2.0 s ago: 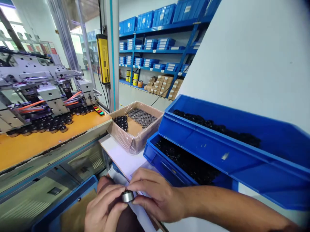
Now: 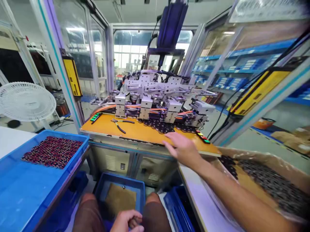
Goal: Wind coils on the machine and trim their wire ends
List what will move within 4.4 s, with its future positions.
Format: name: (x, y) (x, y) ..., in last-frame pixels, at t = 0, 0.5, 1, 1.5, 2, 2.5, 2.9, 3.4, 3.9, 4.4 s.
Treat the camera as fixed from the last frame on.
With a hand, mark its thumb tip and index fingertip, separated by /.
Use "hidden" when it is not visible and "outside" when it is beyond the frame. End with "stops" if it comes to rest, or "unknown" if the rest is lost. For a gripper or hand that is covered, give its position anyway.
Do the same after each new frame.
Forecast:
black-handled wire cutters: (121, 124) (121, 124) (116, 133) (118, 126) (121, 117) (114, 114) (126, 98) (123, 79) (122, 85) (122, 86)
right hand: (164, 141)/(163, 136) (118, 131)/(120, 122) (122, 135)/(117, 129) (122, 130)/(119, 119) (123, 118)/(123, 114) (122, 105)/(114, 114) (129, 86)/(120, 96) (120, 70)/(120, 74) (118, 80)/(119, 79) (117, 81)/(117, 80)

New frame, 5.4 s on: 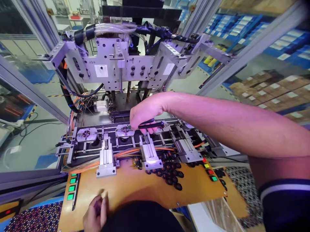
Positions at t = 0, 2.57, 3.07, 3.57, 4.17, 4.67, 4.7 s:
black-handled wire cutters: (143, 125) (261, 110) (269, 124) (191, 174) (136, 209) stops
copper-wound stator: (86, 134) (86, 134) (86, 134) (86, 134) (86, 138) (121, 212) (125, 230)
right hand: (132, 132)/(141, 133) (221, 119)/(221, 118) (238, 137)/(211, 126) unknown

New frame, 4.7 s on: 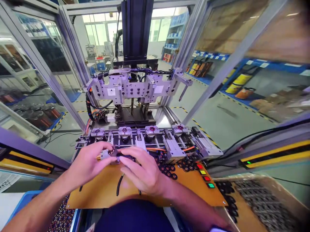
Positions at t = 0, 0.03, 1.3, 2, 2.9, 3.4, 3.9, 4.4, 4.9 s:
copper-wound stator: (113, 152) (113, 156) (114, 185) (115, 185) (117, 192) (104, 180) stops
left hand: (114, 156)/(112, 150) (115, 161)/(114, 154) (106, 192)/(110, 189) (108, 188)/(111, 188) (108, 200)/(113, 198) (98, 192)/(106, 186) (101, 183)/(105, 177) (127, 133)/(125, 130) (128, 133)/(128, 128)
right hand: (127, 170)/(120, 162) (126, 168)/(117, 162) (119, 190)/(116, 188) (121, 189)/(118, 186) (125, 196)/(122, 198) (144, 193)/(140, 193) (164, 177)/(158, 174) (153, 132)/(152, 129) (149, 127)/(150, 126)

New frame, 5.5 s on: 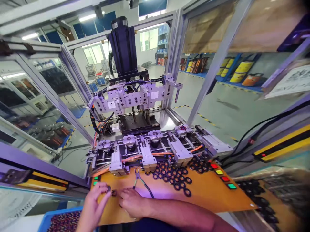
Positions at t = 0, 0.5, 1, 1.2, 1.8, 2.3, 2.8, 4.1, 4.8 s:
copper-wound stator: (108, 189) (110, 193) (112, 196) (113, 197) stops
copper-wound stator: (183, 128) (183, 128) (187, 124) (187, 127) hidden hidden (119, 205) stops
black unwound stator core: hidden hidden hidden hidden hidden (153, 177) (132, 209) (107, 145) (108, 146)
right hand: (127, 208)/(125, 205) (150, 157)/(152, 155) (183, 128)/(184, 125) (187, 132)/(186, 129) (129, 214)/(128, 214) (150, 182)/(150, 177) (134, 215)/(131, 216) (108, 147)/(107, 148) (111, 146)/(111, 149)

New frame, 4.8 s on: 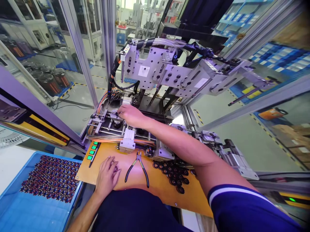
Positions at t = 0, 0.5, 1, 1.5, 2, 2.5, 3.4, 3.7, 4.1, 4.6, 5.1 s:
black unwound stator core: hidden hidden (156, 160) (152, 175) (147, 187) (156, 141) (149, 116) stops
black unwound stator core: hidden hidden hidden hidden (156, 164) (156, 164) (156, 164) (156, 164) (156, 164) (154, 164) (157, 170)
left hand: (118, 170)/(119, 162) (121, 171)/(116, 157) (123, 175)/(121, 162) (129, 184)/(131, 170) (145, 189)/(153, 183) (126, 179)/(127, 168) (117, 178)/(117, 169) (116, 179)/(115, 170) (119, 181)/(118, 172) (153, 131)/(156, 122) (161, 143)/(160, 127)
right hand: (123, 116)/(119, 119) (162, 156)/(154, 148) (155, 169)/(154, 159) (155, 179)/(150, 177) (152, 189)/(147, 190) (157, 145)/(156, 146) (152, 118)/(150, 121) unknown

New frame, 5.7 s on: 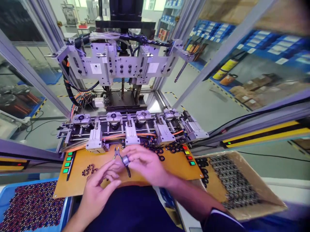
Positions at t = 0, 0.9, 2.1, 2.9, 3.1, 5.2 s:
black unwound stator core: (125, 160) (144, 109) (145, 112) stops
black unwound stator core: hidden hidden (141, 154) (128, 178) (125, 181) (175, 107)
left hand: (117, 178)/(116, 162) (109, 185)/(106, 177) (110, 186)/(109, 179) (123, 181)/(127, 172) (125, 186)/(125, 175) unknown
right hand: (130, 158)/(129, 161) (146, 111)/(143, 113) (144, 158)/(138, 156) (130, 181)/(126, 181) (129, 187)/(125, 183) (184, 111)/(172, 109)

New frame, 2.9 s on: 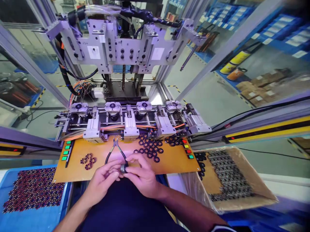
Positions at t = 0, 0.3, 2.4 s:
black unwound stator core: (124, 169) (120, 172) (176, 99)
right hand: (126, 172)/(122, 172) (123, 178)/(120, 173) (185, 104)/(173, 101)

